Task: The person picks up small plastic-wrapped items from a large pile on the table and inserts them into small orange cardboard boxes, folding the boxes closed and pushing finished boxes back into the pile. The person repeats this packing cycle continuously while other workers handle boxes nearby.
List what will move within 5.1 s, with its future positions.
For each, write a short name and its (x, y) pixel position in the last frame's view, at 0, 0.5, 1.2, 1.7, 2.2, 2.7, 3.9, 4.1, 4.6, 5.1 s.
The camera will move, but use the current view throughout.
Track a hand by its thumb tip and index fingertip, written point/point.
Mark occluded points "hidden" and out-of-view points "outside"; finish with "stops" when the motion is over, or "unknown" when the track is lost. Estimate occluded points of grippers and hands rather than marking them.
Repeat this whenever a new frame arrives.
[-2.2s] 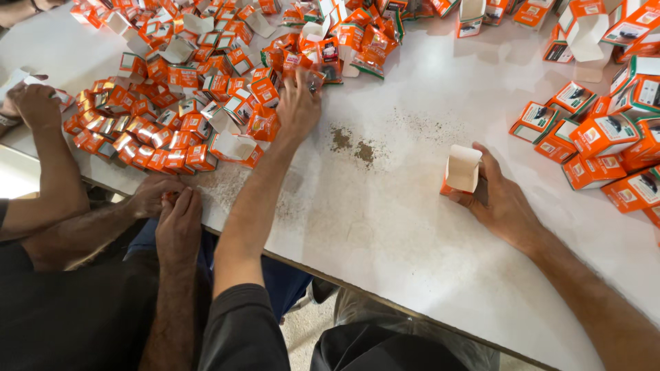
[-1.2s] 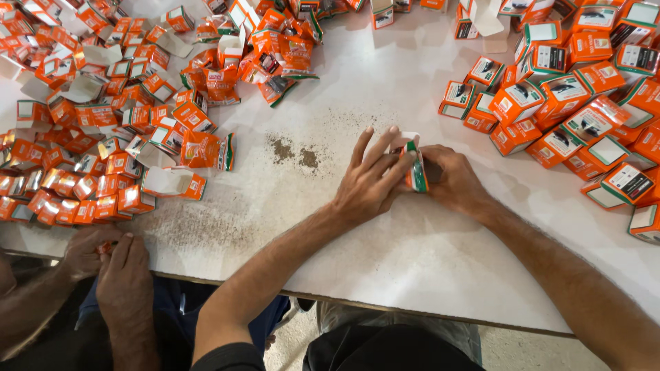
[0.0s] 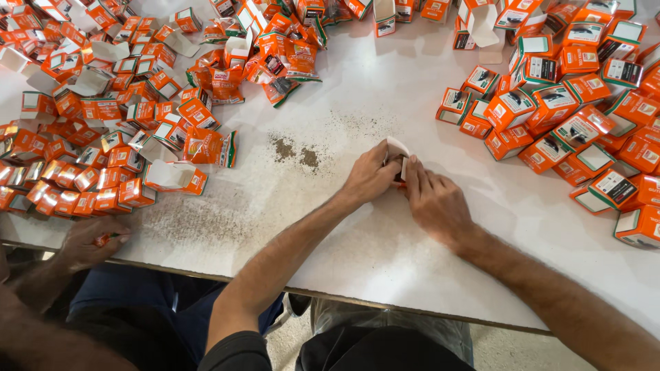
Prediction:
small orange cardboard box: (398, 165) (399, 165) (403, 171) (405, 164) (451, 117) (432, 132) stops
small orange cardboard box: (177, 178) (177, 178) (177, 178) (177, 178) (264, 168) (387, 174) (399, 177) (400, 173) (389, 173) (385, 174)
orange and green plastic packet: (209, 147) (209, 147) (209, 147) (209, 147) (209, 147) (201, 143) (394, 176) (397, 172) (386, 173) (382, 173)
left hand: (397, 160)/(399, 152) (392, 155)/(397, 161) (403, 179)/(400, 171) (389, 194)/(393, 176) (271, 173)/(231, 154) (232, 159)/(242, 132) (390, 173)/(391, 166) (393, 165)/(395, 155) (390, 169)/(389, 165) (384, 169)/(381, 165)
right hand: (410, 185)/(414, 158) (406, 190)/(402, 164) (404, 187)/(424, 166) (416, 181)/(412, 170) (374, 208)/(379, 160) (385, 190)/(395, 152) (388, 198)/(394, 167) (388, 196)/(395, 166) (388, 198)/(395, 162) (392, 198)/(395, 167)

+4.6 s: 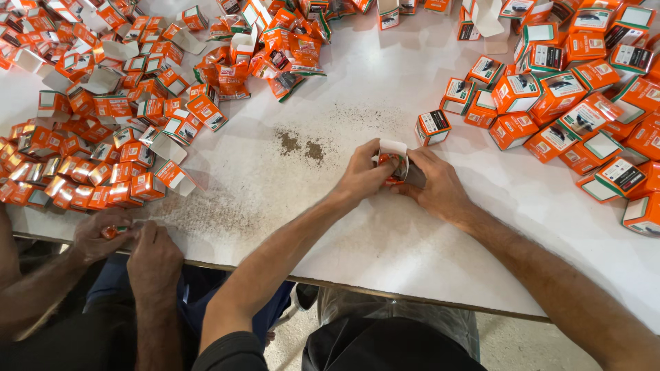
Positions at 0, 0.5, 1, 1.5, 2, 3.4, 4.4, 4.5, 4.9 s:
heap of orange packets and boxes: (268, 56) (268, 56) (268, 56) (268, 56) (268, 56) (290, 78) (319, 101) (312, 110) (326, 119)
small orange cardboard box: hidden hidden hidden hidden hidden hidden (403, 93) (401, 106) (408, 143)
left hand: (396, 163)/(394, 159) (389, 163)/(387, 159) (392, 167)/(392, 157) (395, 180)/(395, 167) (388, 194)/(389, 175) (312, 9)/(308, 5) (386, 67)/(375, 32) (385, 87)/(379, 57) (228, 20)/(221, 7)
right hand: (393, 192)/(400, 155) (397, 191)/(400, 161) (394, 190)/(403, 167) (396, 188)/(415, 163) (400, 183)/(403, 153) (420, 201)/(432, 160) (410, 187)/(422, 147) (410, 185)/(421, 146) (422, 183)/(430, 146)

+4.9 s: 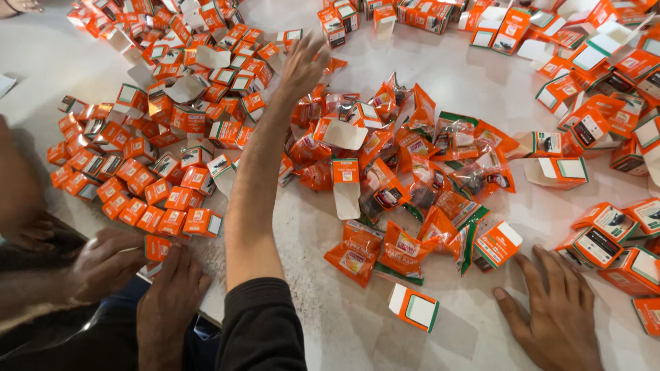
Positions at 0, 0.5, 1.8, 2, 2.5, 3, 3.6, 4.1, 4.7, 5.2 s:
heap of orange packets and boxes: (397, 170) (432, 171) (440, 160) (435, 157) (421, 154) (424, 149) (447, 156) stops
small orange cardboard box: (497, 245) (497, 245) (480, 211) (487, 147) (479, 136) (497, 126) (541, 262) (516, 280) (511, 281) (511, 276)
small orange box with white panel: (415, 307) (415, 307) (426, 253) (442, 137) (445, 119) stops
orange and green plastic packet: hidden hidden hidden hidden (472, 223) (472, 223) (485, 220) (456, 216) (506, 284) (501, 269)
small orange cardboard box: (345, 185) (370, 187) (376, 196) (367, 191) (382, 202) stops
orange and green plastic packet: (356, 253) (356, 253) (342, 236) (357, 252) (353, 242) stops
left hand: (331, 47)/(327, 32) (403, 88)/(402, 80) (427, 262)/(421, 223) (448, 160)/(425, 118) (244, 122)/(208, 109) (358, 47)/(365, 37) (483, 259)/(498, 221) (458, 228)/(461, 205) (505, 309)/(518, 287) (515, 283)/(499, 248)
right hand: (500, 293)/(522, 254) (498, 282)/(523, 245) (469, 225)/(494, 194) (460, 175)/(500, 129) (464, 153)/(500, 129) (493, 127)/(525, 101) (560, 268)/(534, 257) (498, 302)/(523, 269) (493, 309)/(510, 280) (492, 309)/(509, 281)

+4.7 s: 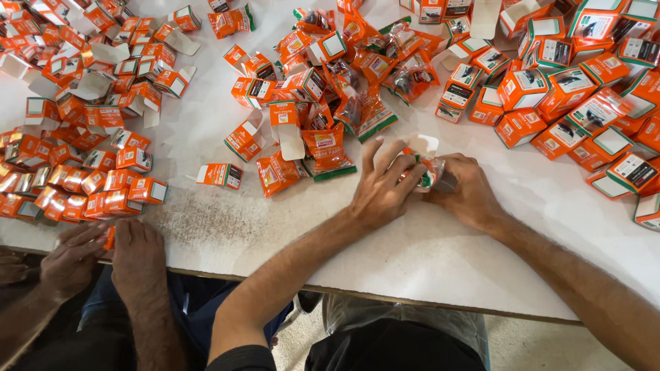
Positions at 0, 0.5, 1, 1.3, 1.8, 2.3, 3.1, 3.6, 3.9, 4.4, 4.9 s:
small orange cardboard box: (426, 168) (423, 163) (422, 164) (423, 167) (428, 172) (424, 171) (484, 103) stops
small orange cardboard box: (287, 126) (287, 126) (287, 126) (287, 126) (287, 126) (287, 126) (283, 121) (411, 197) (402, 179) (424, 181) (415, 175)
orange and green plastic packet: (328, 153) (328, 153) (328, 153) (328, 153) (328, 153) (328, 153) (328, 153) (328, 153) (322, 141) (417, 185) (419, 178)
left hand: (421, 187)/(422, 164) (423, 164)/(405, 142) (423, 158)/(425, 152) (409, 156)/(420, 162) (421, 164)/(427, 146) (421, 184)/(423, 172) (304, 144)/(298, 126) (394, 195)/(410, 178) (342, 164)/(362, 152) (404, 196)/(418, 182) (413, 180)/(409, 172)
right hand: (420, 197)/(425, 168) (418, 197)/(423, 168) (424, 192)/(436, 151) (431, 191)/(427, 161) (426, 191)/(429, 169) (425, 192)/(444, 166) (467, 129)/(497, 95) (407, 212)/(404, 173) (404, 200)/(414, 162) (418, 202)/(422, 177) (414, 201)/(419, 173)

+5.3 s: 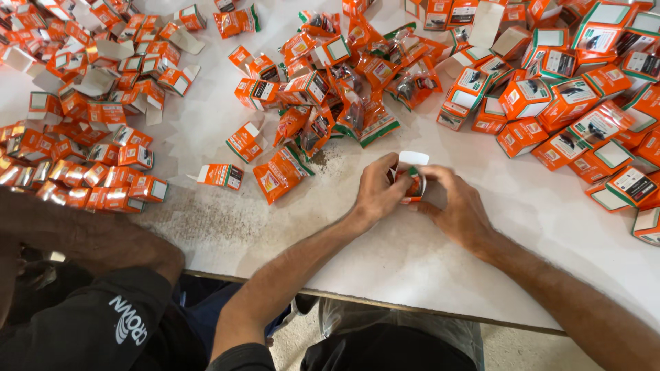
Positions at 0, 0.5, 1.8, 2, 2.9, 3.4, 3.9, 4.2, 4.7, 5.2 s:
small orange cardboard box: (410, 180) (411, 181) (411, 183) (511, 82) (525, 97) stops
small orange cardboard box: (305, 89) (305, 89) (305, 89) (305, 89) (394, 188) (415, 189) (409, 180) (404, 181) (400, 183) (405, 190)
orange and green plastic packet: (283, 172) (283, 172) (283, 172) (283, 172) (285, 163) (412, 195) (412, 185) (401, 185) (397, 187) hidden
left hand: (408, 174)/(406, 170) (393, 176)/(406, 171) (401, 209)/(409, 194) (363, 168)/(363, 149) (306, 177)/(292, 144) (399, 209)/(416, 195) (410, 183)/(407, 176) (400, 181)/(395, 161) (390, 192)/(402, 176) (398, 192)/(406, 176)
right hand: (412, 207)/(423, 168) (412, 206)/(416, 179) (422, 197)/(421, 177) (471, 134)/(504, 99) (398, 208)/(403, 172) (416, 210)/(414, 185) (405, 209)/(412, 177) (404, 211)/(410, 179) stops

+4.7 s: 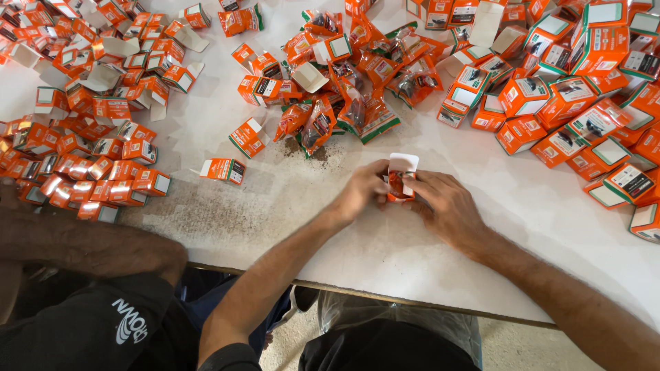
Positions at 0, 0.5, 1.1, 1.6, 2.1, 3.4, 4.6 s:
small orange cardboard box: (400, 180) (405, 187) (409, 193) (496, 97) (465, 151) stops
small orange cardboard box: (223, 170) (223, 170) (223, 170) (223, 170) (287, 178) (410, 190) (398, 187)
orange and green plastic packet: (318, 126) (318, 126) (318, 126) (318, 126) (318, 126) (408, 194) (396, 191)
left hand: (390, 190)/(402, 174) (397, 189)/(405, 174) (397, 206)/(403, 194) (369, 199)/(371, 185) (301, 175)/(275, 155) (398, 209)/(401, 186) (413, 221)/(403, 191)
right hand: (411, 207)/(407, 178) (406, 207)/(407, 179) (406, 205)/(410, 181) (471, 141)/(486, 113) (401, 208)/(402, 174) (404, 210)/(406, 179) (407, 212)/(406, 180)

